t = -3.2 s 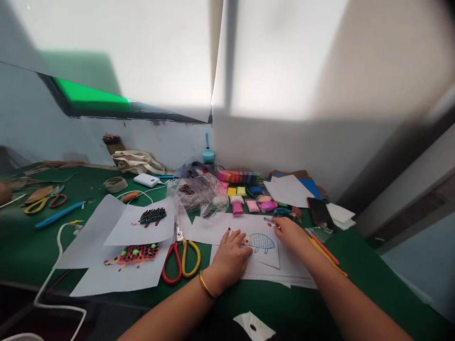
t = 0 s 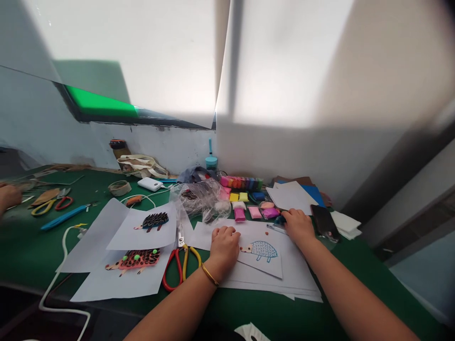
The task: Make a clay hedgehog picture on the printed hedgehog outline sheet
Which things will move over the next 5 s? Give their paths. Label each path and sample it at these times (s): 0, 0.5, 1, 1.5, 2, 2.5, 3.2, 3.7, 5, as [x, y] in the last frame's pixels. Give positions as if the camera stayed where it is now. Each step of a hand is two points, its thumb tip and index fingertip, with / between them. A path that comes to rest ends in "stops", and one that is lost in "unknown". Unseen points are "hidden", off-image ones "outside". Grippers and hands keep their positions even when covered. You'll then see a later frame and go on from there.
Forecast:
teal clay packet: [281, 219] [271, 236] [261, 250] [262, 252] [258, 251] stops
left hand: [236, 242]/[240, 239] [257, 249]/[256, 227] [261, 254]/[263, 243] [261, 259]/[261, 242] [256, 257]/[257, 242] [259, 256]/[258, 243] [258, 248]/[254, 243] [260, 259]/[260, 243] [256, 256]/[252, 235]
right hand: [287, 222]/[282, 216] [276, 233]/[269, 230] [258, 254]/[259, 256] [265, 258]/[262, 264] [261, 257]/[261, 267] [258, 260]/[255, 255] [259, 261]/[257, 239] [268, 255]/[258, 248] [264, 253]/[260, 248]

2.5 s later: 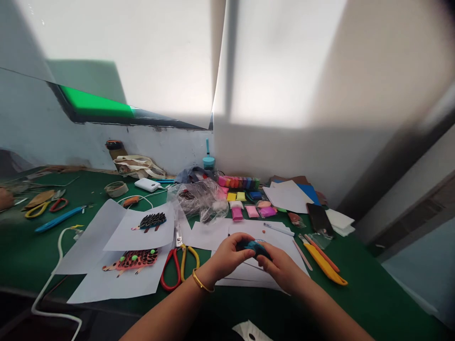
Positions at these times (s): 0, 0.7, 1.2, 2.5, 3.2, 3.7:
left hand: [256, 254]/[255, 241] [255, 246]/[251, 241] [257, 256]/[257, 240] [253, 254]/[250, 234] [248, 244]/[247, 238] [249, 242]/[247, 238]
right hand: [256, 257]/[253, 253] [257, 258]/[255, 237] [265, 253]/[256, 246] [261, 250]/[257, 246] [261, 252]/[257, 247] [313, 215]/[333, 207]

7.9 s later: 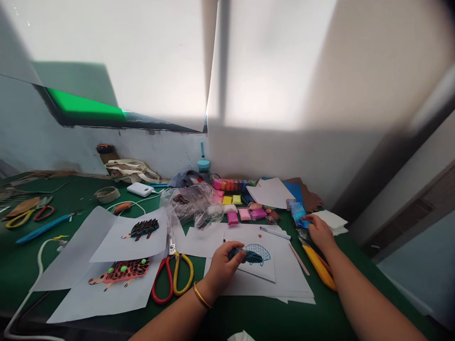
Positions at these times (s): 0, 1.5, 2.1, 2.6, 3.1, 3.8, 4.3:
black smartphone: [299, 214] [299, 214] [298, 212] [282, 204] [262, 200] [284, 206] [285, 210]
right hand: [311, 225]/[304, 218] [301, 231]/[298, 231] [292, 222]/[310, 208] [281, 211]/[299, 202] [261, 209]/[277, 197] [280, 215]/[298, 202] [301, 220]/[296, 214]

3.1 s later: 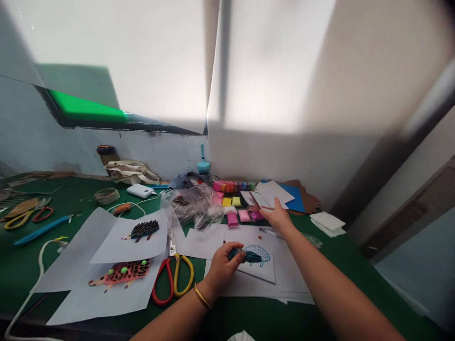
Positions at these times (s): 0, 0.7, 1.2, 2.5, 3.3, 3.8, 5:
black smartphone: [262, 202] [283, 208] stops
left hand: [244, 252]/[244, 247] [245, 252]/[245, 248] [244, 252]/[245, 248] [237, 249]/[240, 237] [241, 250]/[241, 243] stops
right hand: [261, 211]/[276, 198] [279, 217]/[297, 204] [300, 222]/[295, 216] [243, 259]/[238, 238] [296, 228]/[290, 221] [296, 227]/[289, 218] [243, 256]/[241, 238]

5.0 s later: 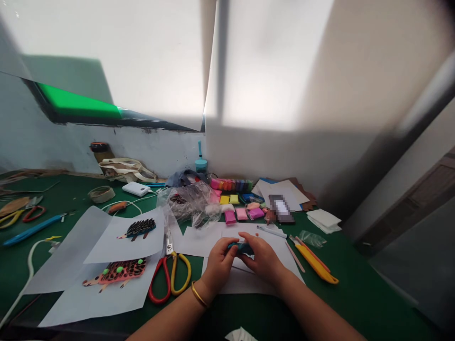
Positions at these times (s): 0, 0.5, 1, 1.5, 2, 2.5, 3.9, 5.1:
right hand: [241, 253]/[239, 236] [243, 250]/[240, 249] [285, 211]/[281, 205] [288, 209]/[285, 204] [293, 206]/[291, 198] [243, 254]/[236, 248] [299, 228]/[293, 221] [251, 246]/[247, 236]

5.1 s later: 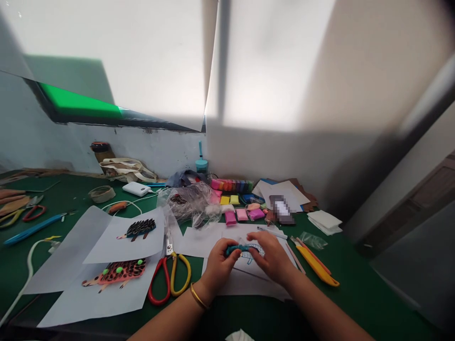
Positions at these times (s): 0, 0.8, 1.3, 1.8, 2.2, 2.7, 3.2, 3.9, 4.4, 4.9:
right hand: [251, 247]/[248, 237] [289, 209]/[286, 205] [290, 209]/[286, 203] [240, 258]/[236, 241] [248, 252]/[248, 234] [243, 253]/[237, 244] [244, 256]/[239, 250] stops

